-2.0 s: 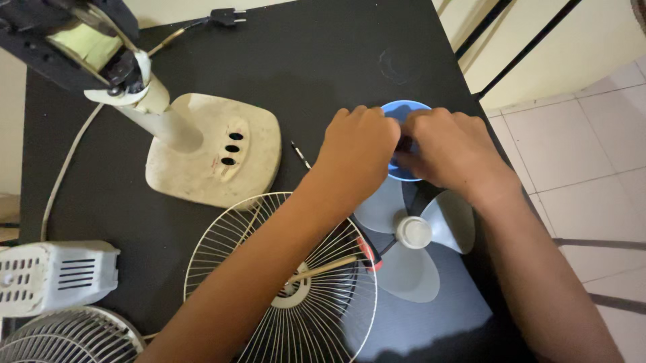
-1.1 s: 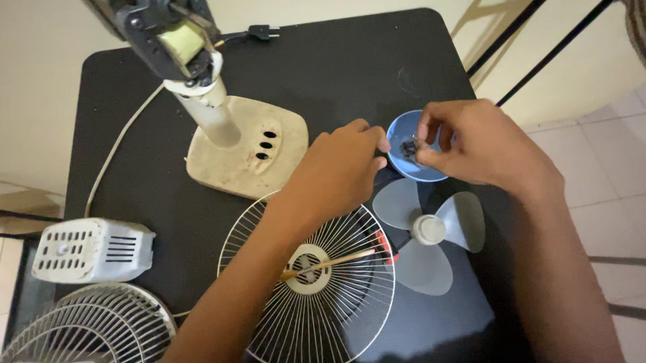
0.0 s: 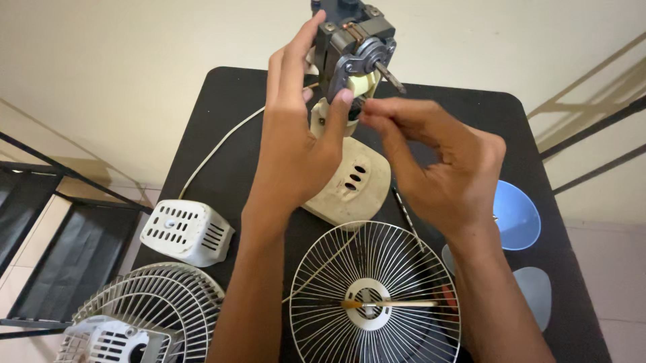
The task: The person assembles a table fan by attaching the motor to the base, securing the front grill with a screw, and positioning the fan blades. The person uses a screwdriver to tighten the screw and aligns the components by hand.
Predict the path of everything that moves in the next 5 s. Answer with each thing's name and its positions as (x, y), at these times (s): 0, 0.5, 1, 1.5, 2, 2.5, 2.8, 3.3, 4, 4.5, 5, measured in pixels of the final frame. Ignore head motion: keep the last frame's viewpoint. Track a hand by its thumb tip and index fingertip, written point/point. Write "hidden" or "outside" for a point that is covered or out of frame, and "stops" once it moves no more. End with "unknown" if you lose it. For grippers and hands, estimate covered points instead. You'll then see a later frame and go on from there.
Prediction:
red and black screwdriver: (416, 237) (416, 237) (416, 237) (416, 237) (416, 237) (416, 237) (416, 237) (416, 237) (431, 243) (426, 200) (451, 145)
small metal screw: (361, 109) (337, 107) (342, 99) (344, 99) (342, 94) (343, 96) (341, 93) (342, 85) stops
right hand: (378, 114)/(378, 96) (351, 118)/(354, 94) (358, 112)/(358, 90) (362, 120)/(362, 98) (370, 109)/(362, 93) (357, 106)/(366, 91) (346, 120)/(348, 108) (364, 113)/(360, 89) (415, 231)/(430, 232) (418, 177)/(428, 176) (450, 122)/(452, 117)

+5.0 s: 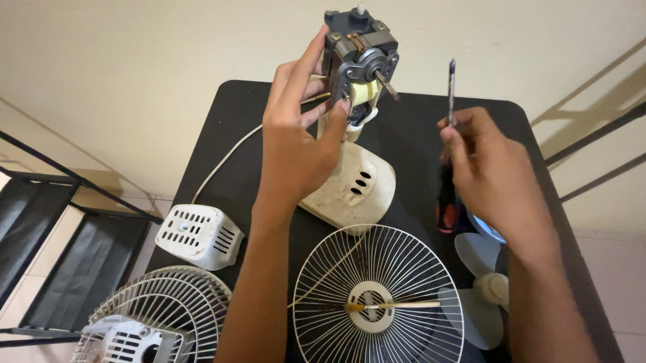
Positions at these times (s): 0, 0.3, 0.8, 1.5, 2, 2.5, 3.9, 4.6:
white rear fan grill with plastic hub: (146, 329) (146, 329) (146, 329) (146, 329) (146, 329) (146, 329) (373, 140) (379, 51)
red and black screwdriver: (449, 156) (466, 166) (451, 213) (442, 185) (414, 201) stops
fan stand with exposed motor: (351, 123) (349, 121) (346, 120) (347, 119) (345, 132) (355, 138) stops
left hand: (342, 106)/(323, 40) (339, 99)/(318, 37) (333, 98)/(312, 29) (332, 101)/(314, 31) (336, 117)/(300, 52) (331, 295)/(312, 250) (176, 101)/(297, 48) (284, 36)/outside
right hand: (448, 134)/(450, 129) (457, 123)/(444, 121) (413, 193)/(408, 169) (425, 166)/(431, 150) (402, 191)/(414, 171) (374, 242)/(396, 216) (456, 104)/(454, 91) (466, 43)/(477, 21)

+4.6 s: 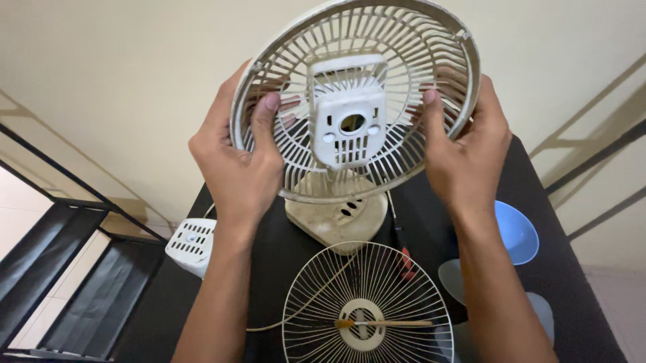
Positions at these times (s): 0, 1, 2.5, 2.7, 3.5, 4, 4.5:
white rear fan grill with plastic hub: (353, 104) (349, 105) (353, 96) (355, 96) (361, 102) (370, 107) (364, 108)
left hand: (270, 96)/(260, 69) (269, 99)/(261, 69) (274, 101)/(272, 83) (293, 111)/(295, 85) (290, 116)/(300, 90) (299, 140)/(305, 113) (305, 146)/(304, 105)
right hand: (433, 94)/(441, 76) (425, 94)/(429, 82) (417, 101)/(411, 85) (406, 109)/(412, 84) (385, 126)/(377, 115) (380, 123)/(360, 116) (386, 113)/(360, 115)

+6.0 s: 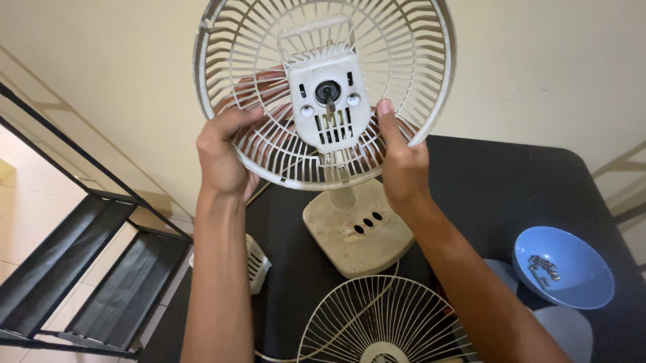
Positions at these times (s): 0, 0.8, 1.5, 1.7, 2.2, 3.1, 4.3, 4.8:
white rear fan grill with plastic hub: (325, 81) (326, 82) (338, 82) (350, 81) (371, 83) (399, 132) (444, 166) (447, 173)
fan stand with exposed motor: (343, 182) (343, 182) (343, 182) (343, 182) (340, 186) (344, 174) (347, 167) (347, 165)
left hand: (248, 114)/(271, 81) (247, 107)/(279, 76) (259, 107)/(286, 81) (242, 95)/(291, 78) (286, 116)/(316, 93) (325, 135)/(332, 104) (325, 128)/(339, 105) (335, 137)/(325, 107)
right hand: (386, 105)/(368, 98) (387, 109)/(372, 97) (392, 108)/(378, 94) (398, 107)/(385, 91) (410, 114)/(388, 104) (435, 133)/(408, 128) (472, 186)/(455, 188) (469, 187)/(466, 203)

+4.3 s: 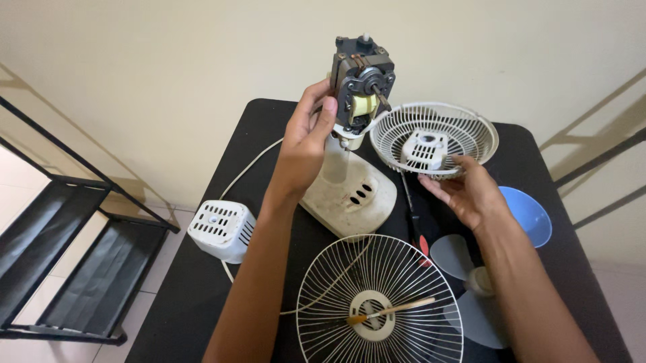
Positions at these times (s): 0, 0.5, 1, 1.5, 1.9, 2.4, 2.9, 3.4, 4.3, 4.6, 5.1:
red and black screwdriver: (415, 222) (415, 222) (412, 219) (413, 225) (422, 202) (513, 185) (484, 171) (480, 171) (463, 179) (454, 185) (451, 185)
left hand: (333, 101)/(343, 80) (343, 110)/(330, 81) (338, 114)/(335, 95) (341, 115)/(333, 96) (342, 116)/(330, 104) (349, 124)/(331, 114) stops
right hand: (455, 158)/(440, 161) (454, 159)/(449, 174) (409, 228)/(442, 249) (411, 231)/(425, 239) (419, 208)/(440, 216) (528, 206)/(554, 199) (501, 198)/(525, 186) (497, 198)/(519, 184) (490, 201)/(500, 194) (462, 211)/(489, 193) (460, 213)/(494, 182)

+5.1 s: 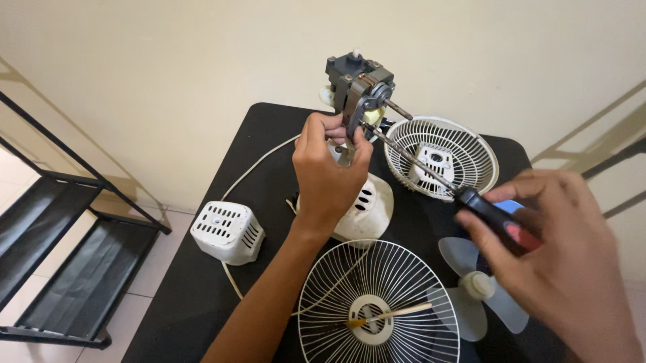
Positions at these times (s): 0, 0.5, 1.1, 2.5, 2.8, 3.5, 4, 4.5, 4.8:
red and black screwdriver: (459, 194) (463, 193) (451, 200) (443, 199) (449, 195) (434, 197) (441, 189) (443, 200) (445, 197)
left hand: (361, 131)/(345, 122) (366, 134)/(348, 124) (366, 135)/(348, 122) (388, 144)/(405, 141) (384, 143)/(405, 135) (386, 136)/(402, 136) (366, 126)/(339, 97) (358, 128)/(341, 110) (360, 129)/(343, 111)
right hand: (469, 221)/(502, 191) (469, 217)/(514, 195) (442, 229)/(478, 203) (452, 267)/(470, 206) (482, 227)/(495, 200) (445, 261)/(487, 202) (460, 245)/(486, 207) (451, 229)/(480, 213) (471, 213)/(465, 230)

